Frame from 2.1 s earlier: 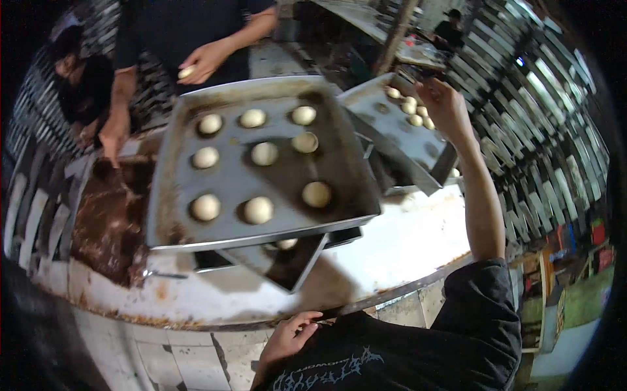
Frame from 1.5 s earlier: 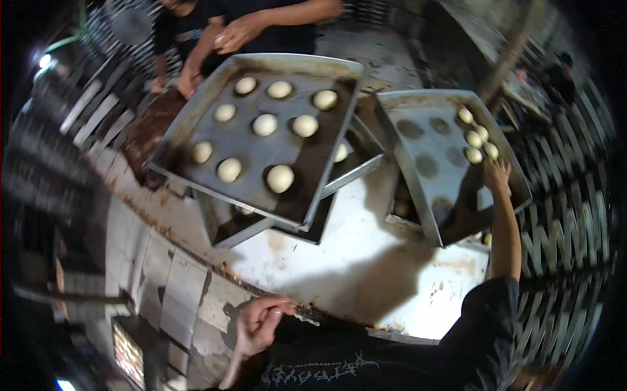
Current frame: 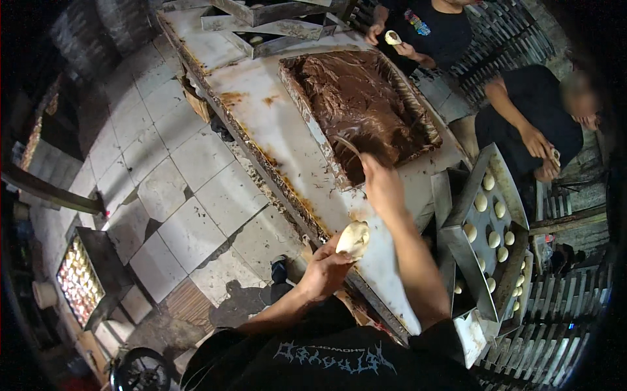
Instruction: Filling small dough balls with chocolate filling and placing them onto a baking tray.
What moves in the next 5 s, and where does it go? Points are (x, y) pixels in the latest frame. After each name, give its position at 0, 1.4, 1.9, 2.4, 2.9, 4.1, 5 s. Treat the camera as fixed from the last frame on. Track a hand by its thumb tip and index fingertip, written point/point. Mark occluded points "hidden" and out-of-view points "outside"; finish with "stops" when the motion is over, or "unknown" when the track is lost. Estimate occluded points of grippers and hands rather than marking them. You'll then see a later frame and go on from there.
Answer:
metal spoon: (351, 148) (355, 191) (326, 193) (371, 197) (370, 207) stops
small dough ball: (353, 240) (312, 189) (301, 189) (305, 226) (359, 274) (385, 356) (391, 379)
left hand: (346, 254)/(354, 228) (295, 188)/(315, 175) (274, 189)/(301, 175) (297, 233)/(303, 196) (353, 272)/(352, 237) (381, 339)/(394, 338) (393, 371)/(396, 372)
right hand: (362, 164)/(360, 156) (377, 203)/(370, 199) (342, 209)/(335, 195) (374, 211)/(377, 197) (370, 255)/(365, 256) (381, 368)/(393, 369) (389, 377)/(401, 372)

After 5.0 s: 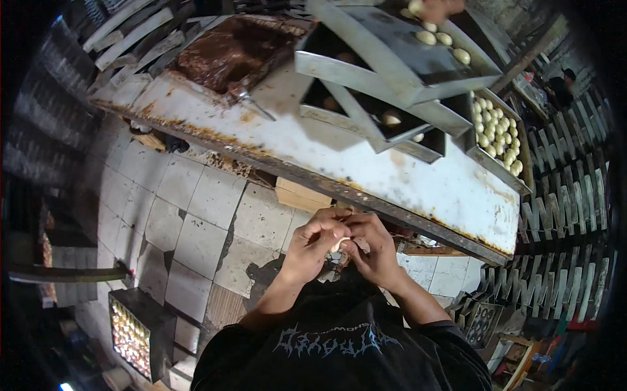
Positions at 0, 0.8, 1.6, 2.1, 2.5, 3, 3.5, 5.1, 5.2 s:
small dough ball: (339, 242) (463, 206) (475, 157) (480, 113) (408, 65) stops
small dough ball: (461, 56) (461, 56) (461, 56) (461, 56) (459, 78) (452, 121) (287, 187) (171, 118) (188, 127)
left hand: (337, 232)/(342, 231) (465, 201)/(470, 198) (379, 195)/(384, 186) (363, 196)/(369, 189) (342, 201)/(347, 193) (378, 212)/(384, 193) (281, 196)/(289, 176) (167, 123)/(177, 110) (187, 133)/(202, 116)
right hand: (342, 244)/(347, 228) (460, 207)/(463, 202) (451, 184)/(456, 180) (476, 121)/(474, 108) (437, 33)/(441, 37) (450, 123)/(462, 107) (269, 122)/(275, 118) (263, 108)/(262, 104) (230, 109)/(231, 119)

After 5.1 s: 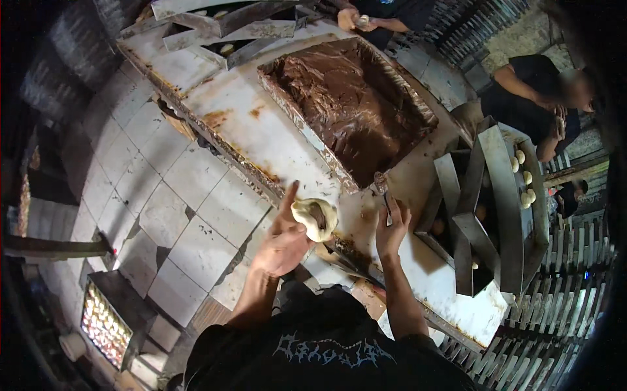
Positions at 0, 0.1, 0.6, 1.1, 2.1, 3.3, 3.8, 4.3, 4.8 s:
metal spoon: (384, 195) (384, 204) (384, 204) (384, 204) (384, 204) (384, 204) (384, 204) (361, 168) (371, 175)
small dough ball: (315, 218) (339, 245) (413, 285) (472, 318) hidden (526, 239) stops
small dough ball: (525, 199) (525, 199) (525, 199) (525, 199) (525, 199) (551, 260) (399, 288) (366, 225) (329, 193)
left hand: (306, 225)/(300, 179) (332, 248)/(334, 205) (402, 283)/(409, 260) (466, 315)/(468, 305) (429, 307)/(437, 297) (425, 294)/(426, 284) (396, 291)/(396, 271) (369, 247)/(368, 220) (320, 200)/(332, 191)
right hand: (384, 206)/(385, 200) (369, 211)/(359, 216) (409, 293)/(413, 283) (453, 334)/(460, 325) (456, 306)/(457, 305) (542, 261)/(551, 256) (404, 256)/(409, 247) (372, 178)/(373, 171) (380, 184)/(381, 177)

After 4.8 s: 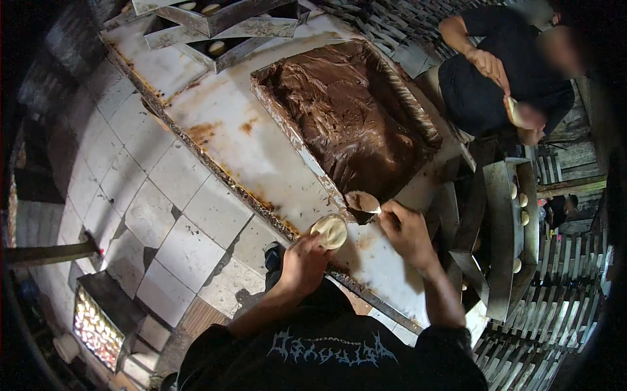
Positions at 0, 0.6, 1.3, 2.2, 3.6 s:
metal spoon: (372, 207) (386, 225) (398, 241) stops
small dough ball: (329, 233) (346, 265) (450, 334) hidden (524, 252)
small dough ball: (524, 218) (524, 218) (524, 218) (524, 218) (542, 292)
left hand: (317, 232)/(330, 221) (339, 269)/(342, 225) (445, 330)/(447, 322) (419, 320)/(426, 312) (416, 320)/(418, 310)
right hand: (381, 218)/(382, 210) (386, 234)/(385, 227) (446, 334)/(450, 328) (456, 318)/(456, 318) (534, 290)/(544, 283)

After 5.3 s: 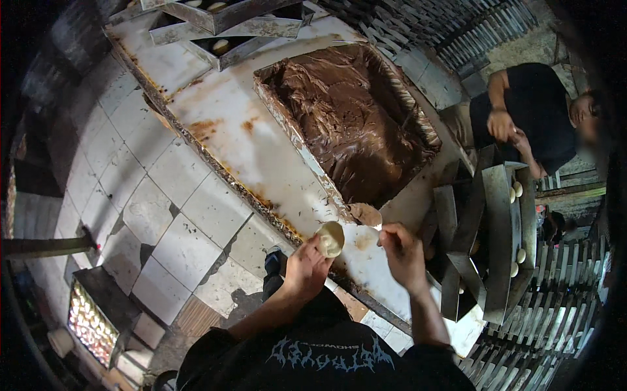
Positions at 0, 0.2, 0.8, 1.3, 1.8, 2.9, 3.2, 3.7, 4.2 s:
metal spoon: (373, 222) (357, 228) (379, 231) stops
small dough ball: (329, 239) (339, 218) (355, 280) (426, 324) (450, 324) (517, 321) (505, 248) stops
left hand: (315, 233)/(331, 224) (311, 210)/(335, 203) (352, 272)/(357, 247) (428, 329)/(430, 316) (445, 326)/(456, 318) (395, 301)/(399, 295) (396, 299)/(401, 294) (397, 295)/(399, 285) (430, 329)/(433, 324)
right hand: (378, 233)/(378, 231) (369, 241)/(367, 236) (360, 267)/(356, 260) (432, 330)/(434, 324) (455, 325)/(456, 322) (514, 322)/(514, 308) (522, 241)/(514, 233) (487, 281)/(488, 279) (470, 310)/(473, 310)

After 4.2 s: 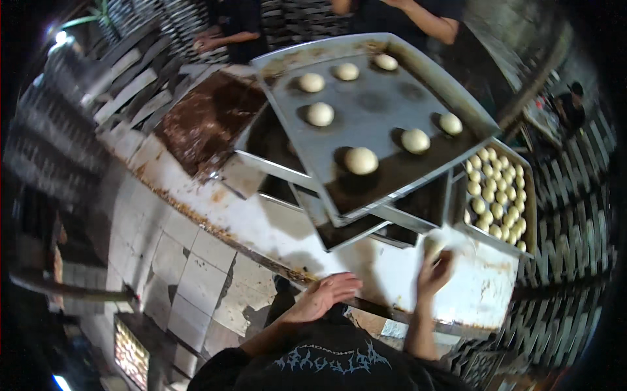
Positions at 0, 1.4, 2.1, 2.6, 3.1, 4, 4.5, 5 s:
metal spoon: (223, 182) (205, 165) (223, 178) (226, 182) stops
small dough ball: (435, 246) (187, 197) (186, 203) (240, 225) (374, 282) (424, 243) (468, 201) (374, 87)
left hand: (329, 277)/(346, 274) (172, 192)/(186, 186) (170, 195)/(190, 183) (227, 223)/(237, 210) (382, 284)/(383, 266) (326, 282)/(330, 267) (311, 271)/(309, 257) (308, 267)/(305, 254)
right hand: (423, 245)/(431, 245) (202, 163)/(204, 158) (212, 183)/(214, 181) (233, 234)/(233, 218) (379, 320)/(380, 300) (421, 263)/(424, 263) (472, 205)/(478, 189) (386, 71)/(405, 57)

